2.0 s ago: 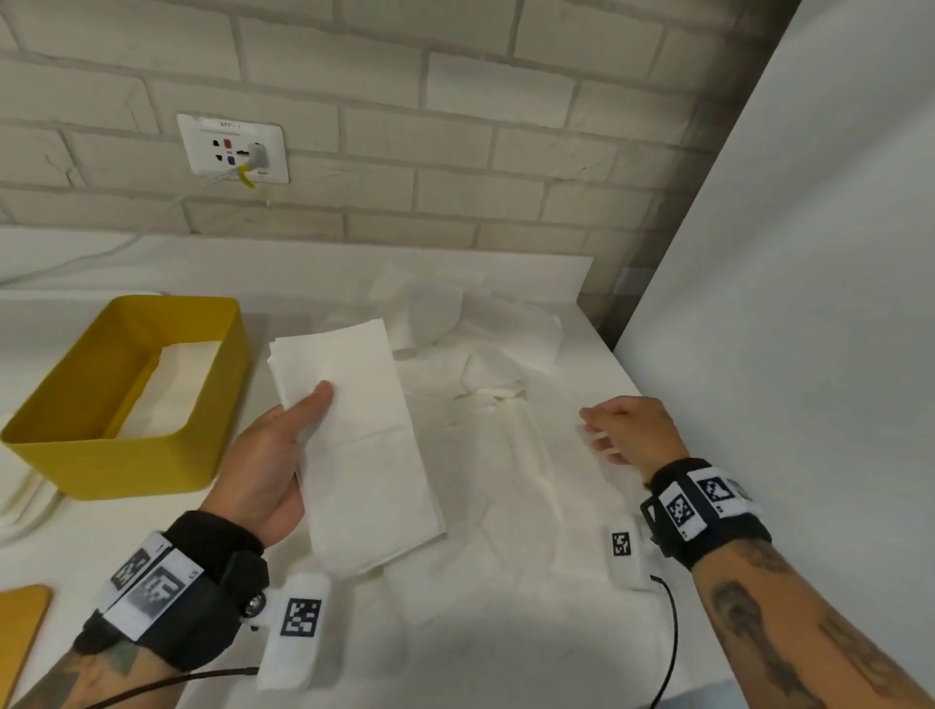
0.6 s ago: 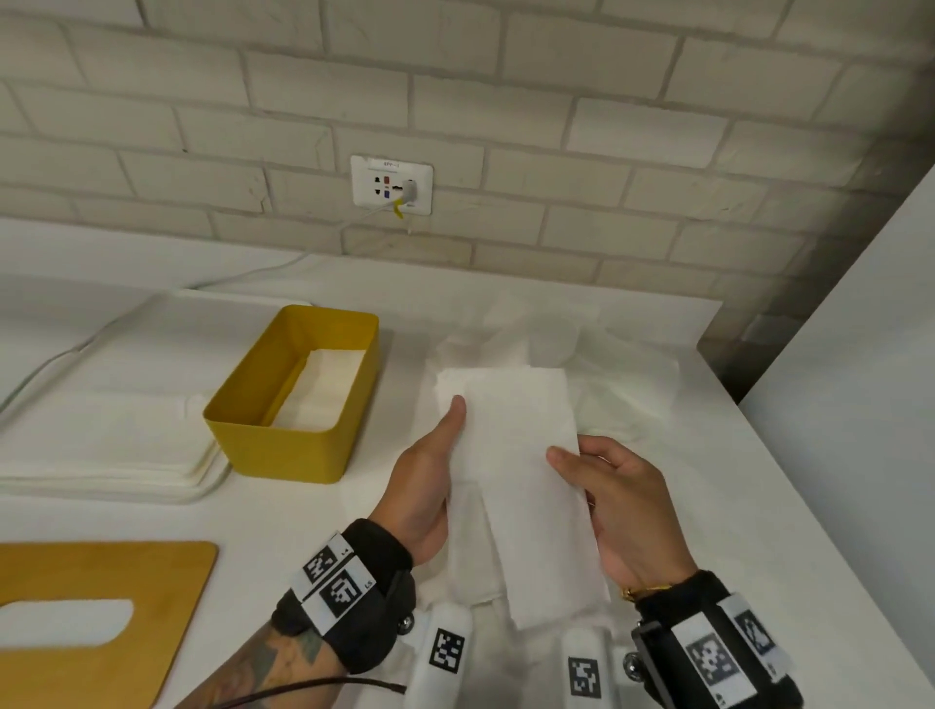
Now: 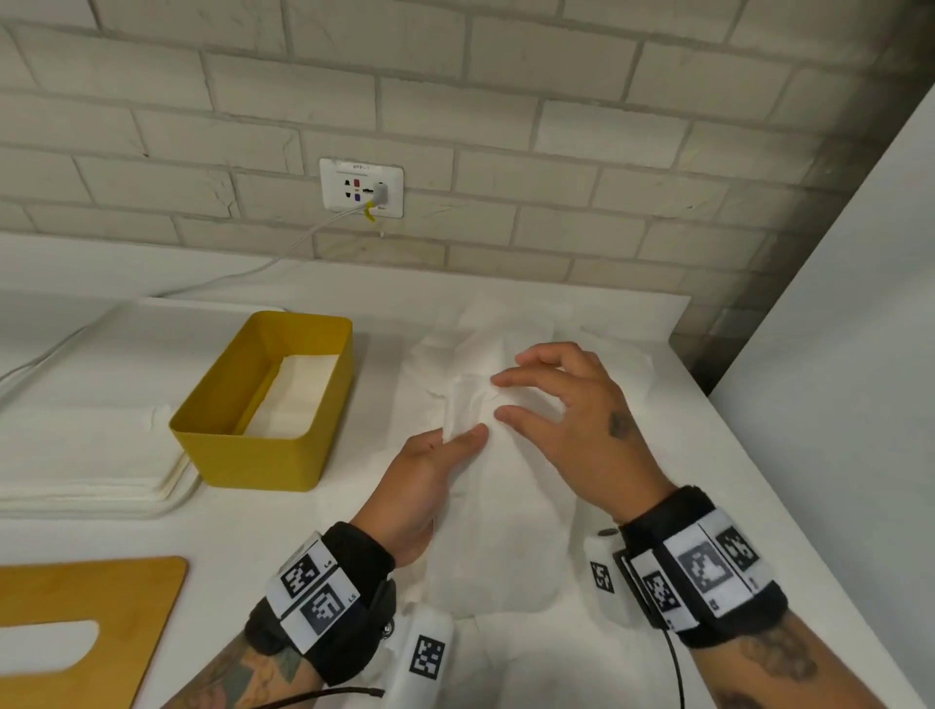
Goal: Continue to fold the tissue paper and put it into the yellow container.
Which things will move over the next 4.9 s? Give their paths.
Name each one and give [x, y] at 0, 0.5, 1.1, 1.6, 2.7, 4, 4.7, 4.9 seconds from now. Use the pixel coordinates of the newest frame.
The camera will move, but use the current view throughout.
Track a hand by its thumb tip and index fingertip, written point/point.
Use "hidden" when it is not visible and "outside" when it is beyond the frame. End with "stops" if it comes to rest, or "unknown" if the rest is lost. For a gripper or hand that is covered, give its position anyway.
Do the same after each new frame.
stack of folded white tissues: [500, 497] [501, 496] [501, 497] [498, 498] [497, 501] [500, 473] [484, 433] [488, 453]
white tissue sheet: [504, 497] [505, 498] [506, 497] [501, 501] [502, 504] [505, 480] [489, 440] [493, 459]
left hand: [482, 427]/[506, 430] [487, 433]/[504, 431] [479, 414]/[507, 422] [477, 417]/[498, 432] [488, 406]/[514, 432] [484, 415]/[495, 413] [465, 381]/[477, 373] [471, 382]/[481, 377]
right hand: [499, 412]/[491, 385] [501, 416]/[498, 393] [509, 421]/[516, 411] [504, 426]/[494, 393] [503, 413]/[506, 387] [573, 383]/[551, 401] [547, 414]/[549, 392] [530, 403]/[540, 403]

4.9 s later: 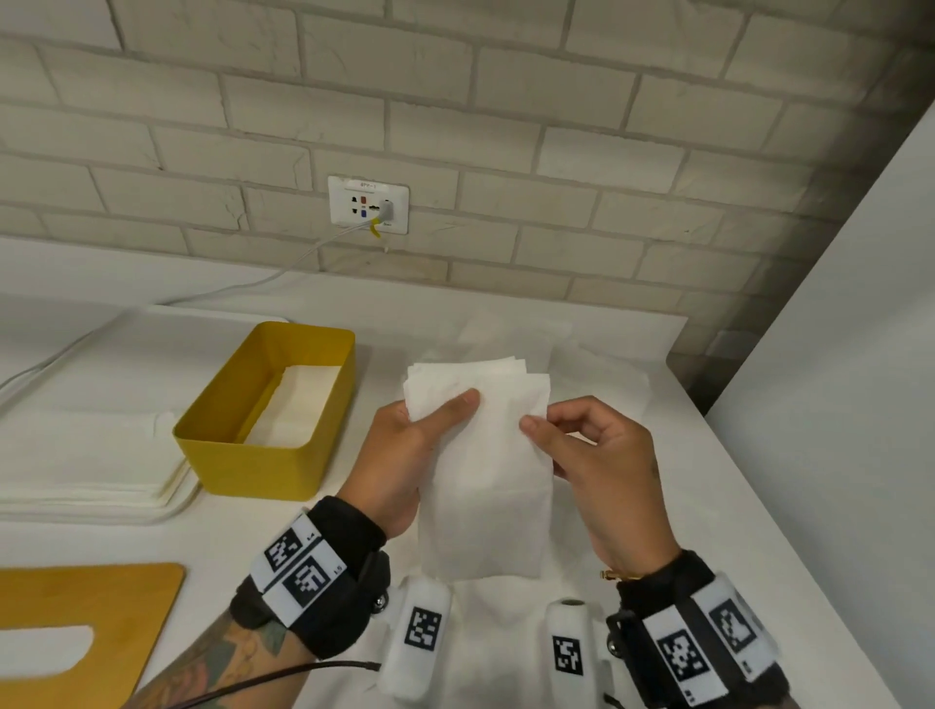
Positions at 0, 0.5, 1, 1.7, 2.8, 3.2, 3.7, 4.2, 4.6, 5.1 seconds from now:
stack of folded white tissues: [484, 468] [437, 453] [491, 472] [469, 438] [471, 429] [438, 406] [273, 364] [300, 384] [305, 384] [290, 402]
white tissue sheet: [488, 474] [537, 449] [502, 470] hidden hidden hidden hidden hidden hidden hidden
left hand: [468, 398]/[479, 392] [422, 381]/[450, 381] [430, 364]/[491, 388] [463, 376]/[480, 377] [453, 451]/[455, 389] [420, 409]/[418, 391] [256, 354]/[256, 360] [281, 395]/[271, 391] [295, 392]/[281, 393] [320, 421]/[307, 437]
right hand: [526, 420]/[535, 420] [576, 424]/[578, 395] [516, 403]/[528, 390] [520, 500]/[529, 424] [507, 432]/[493, 414] [458, 424]/[457, 396] [454, 460]/[447, 450] [483, 487]/[472, 482] [485, 495]/[475, 490] [493, 492]/[494, 480]

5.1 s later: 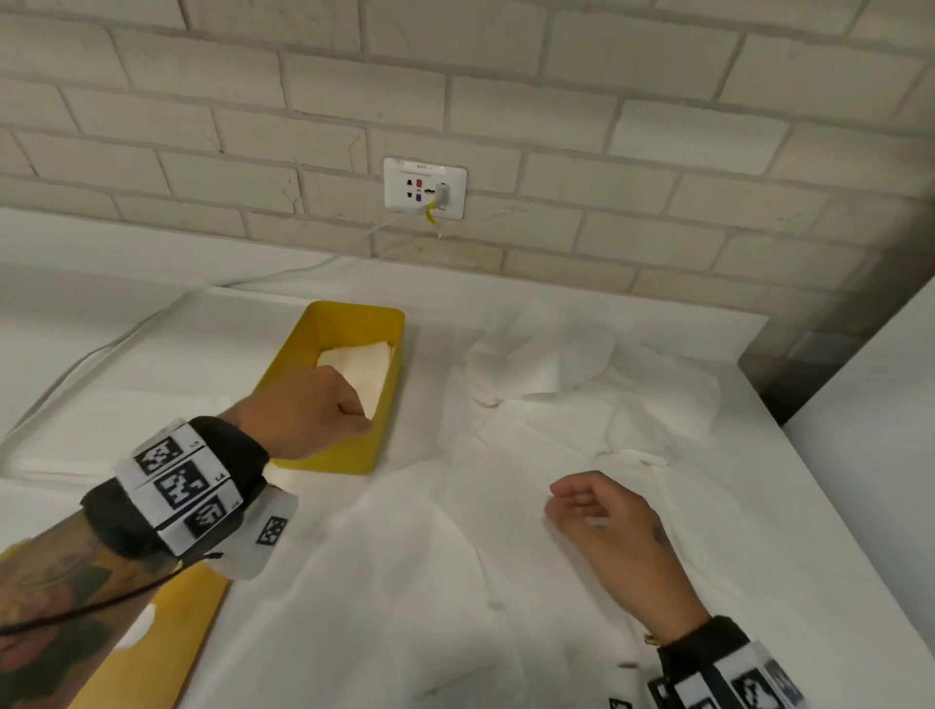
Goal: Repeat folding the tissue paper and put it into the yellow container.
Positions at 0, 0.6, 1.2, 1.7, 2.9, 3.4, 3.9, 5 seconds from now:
stack of folded white tissues: [533, 534] [533, 534] [584, 532] [556, 527] [538, 510] [563, 535] [568, 515] [593, 508]
left hand: [372, 417]/[359, 433] [460, 482]/[462, 476] [521, 454]/[556, 512] [540, 468]/[538, 436] [509, 425]/[503, 389] [530, 429]/[547, 415] [524, 442]/[541, 426] [527, 409]/[533, 412]
right hand: [550, 506]/[551, 493] [515, 583]/[549, 503] [621, 463]/[633, 426] [604, 508]/[615, 481] [665, 477]/[653, 428] [607, 433]/[602, 431] [631, 437]/[630, 423] [659, 487]/[650, 451]

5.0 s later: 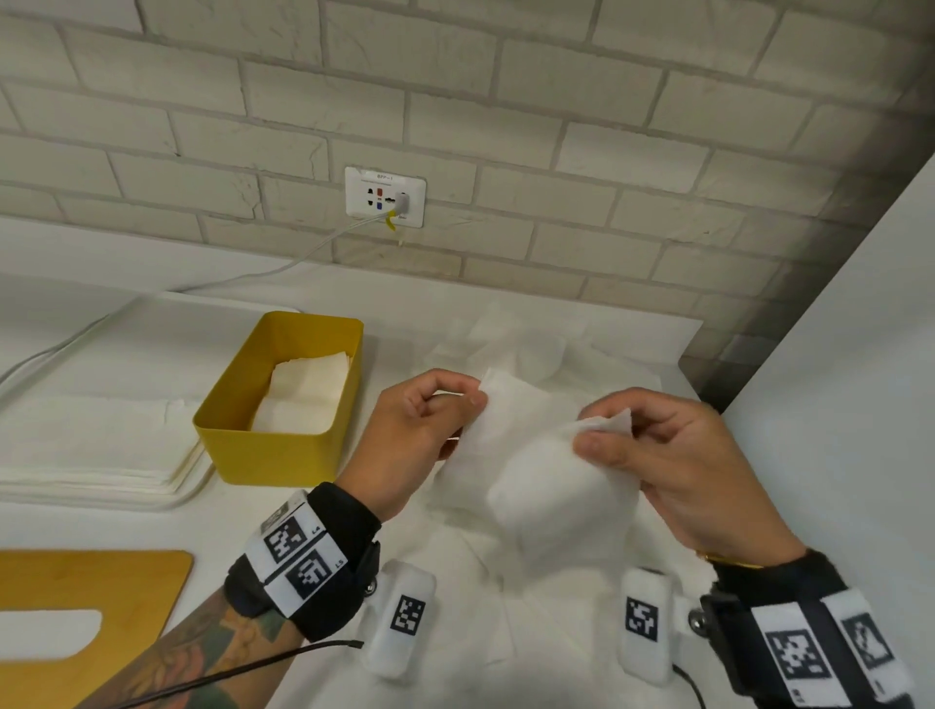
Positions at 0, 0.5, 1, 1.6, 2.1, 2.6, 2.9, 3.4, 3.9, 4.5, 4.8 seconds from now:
stack of folded white tissues: [533, 471] [578, 467] [504, 464] [522, 457] [521, 462] [526, 458] [525, 477] [518, 467] [524, 478] stops
left hand: [480, 396]/[485, 398] [463, 453]/[458, 449] [472, 367]/[464, 393] [526, 383]/[496, 401] [479, 367]/[494, 364] [481, 357]/[498, 356] [491, 367]/[515, 369] [487, 376]/[525, 388] [473, 380]/[513, 385] [473, 376]/[519, 381] [485, 387]/[524, 398]
right hand: [589, 449]/[585, 424] [641, 394]/[649, 391] [652, 483]/[652, 456] [549, 397]/[552, 386] [577, 400]/[577, 395] [608, 422]/[607, 414] [580, 387]/[577, 379] [578, 405]/[601, 389] [597, 411]/[597, 408] [572, 388]/[573, 378] [567, 394]/[571, 390]

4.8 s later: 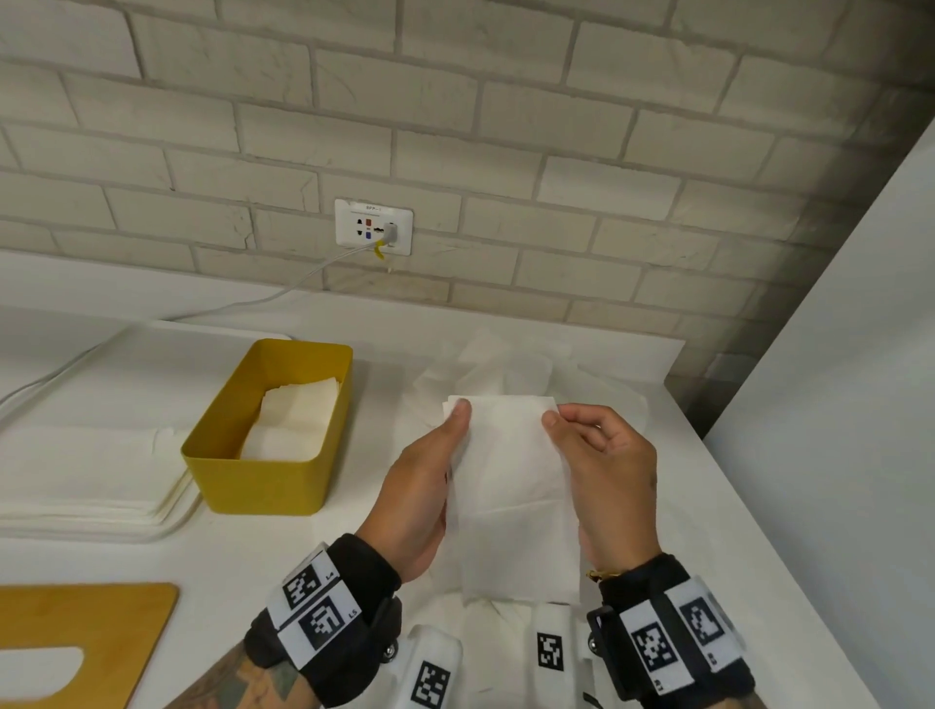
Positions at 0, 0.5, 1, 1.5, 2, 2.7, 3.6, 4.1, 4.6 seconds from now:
stack of folded white tissues: [511, 497] [480, 464] [509, 483] [491, 467] [487, 479] [425, 512] [480, 577] [495, 581] [489, 559]
white tissue sheet: hidden hidden hidden hidden hidden [595, 528] [587, 447] [503, 473] [493, 549]
left hand: [468, 411]/[507, 421] [459, 393]/[478, 392] [500, 465]/[496, 419] [474, 418]/[497, 413] [474, 435]/[494, 436] [410, 473]/[425, 464] [460, 511]/[480, 522] [449, 484]/[489, 497] [447, 479]/[488, 496]
right hand: [549, 417]/[552, 412] [496, 494]/[492, 454] [518, 452]/[520, 425] [506, 467]/[520, 424] [515, 451]/[501, 459] [548, 596]/[557, 603] [630, 413]/[649, 419] [556, 533]/[538, 485] [550, 616]/[522, 566]

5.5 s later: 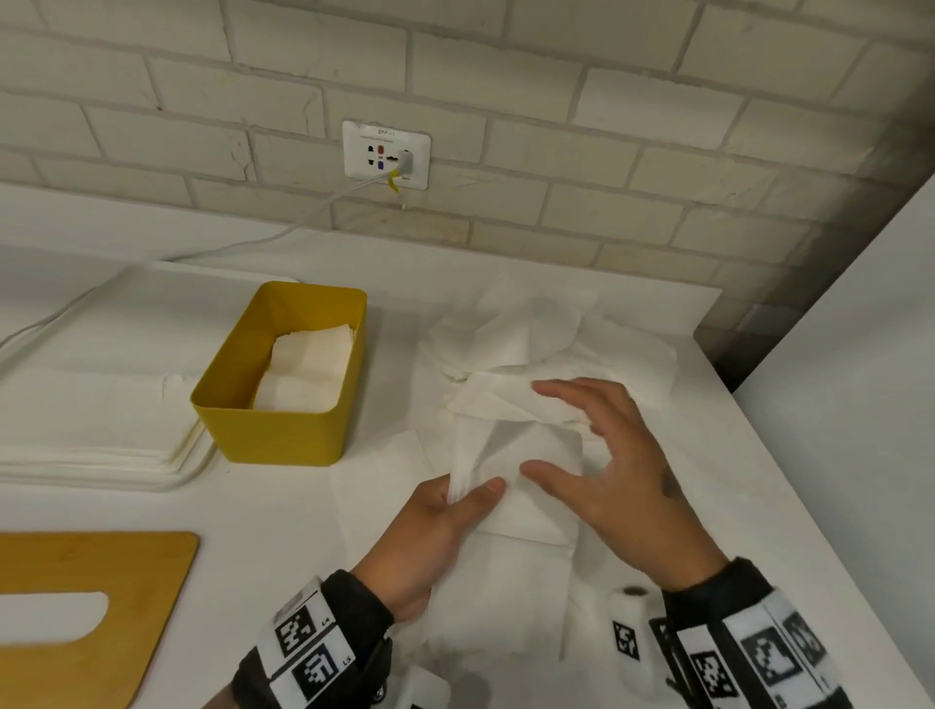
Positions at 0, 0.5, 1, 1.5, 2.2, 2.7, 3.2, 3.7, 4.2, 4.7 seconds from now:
stack of folded white tissues: [504, 534] [495, 526] [491, 506] [479, 493] [493, 485] [472, 451] [453, 455] [269, 305] [312, 366] [294, 347]
white tissue sheet: [519, 497] [557, 455] [589, 518] [596, 477] [497, 484] hidden hidden hidden hidden hidden
left hand: [498, 476]/[519, 482] [466, 440]/[493, 452] [501, 473]/[502, 443] [456, 413]/[485, 412] [449, 407]/[495, 422] [438, 388]/[468, 391] [436, 435]/[447, 415] [201, 330]/[203, 308] [275, 372]/[271, 363] [284, 463]/[291, 432]
right hand: [520, 467]/[529, 396] [588, 355]/[586, 360] [654, 496]/[641, 466] [613, 445]/[604, 439] [525, 438]/[522, 432] [486, 561]/[507, 509] [476, 354]/[473, 351] [344, 243]/[342, 239] [348, 306]/[345, 301] [287, 402]/[286, 425]

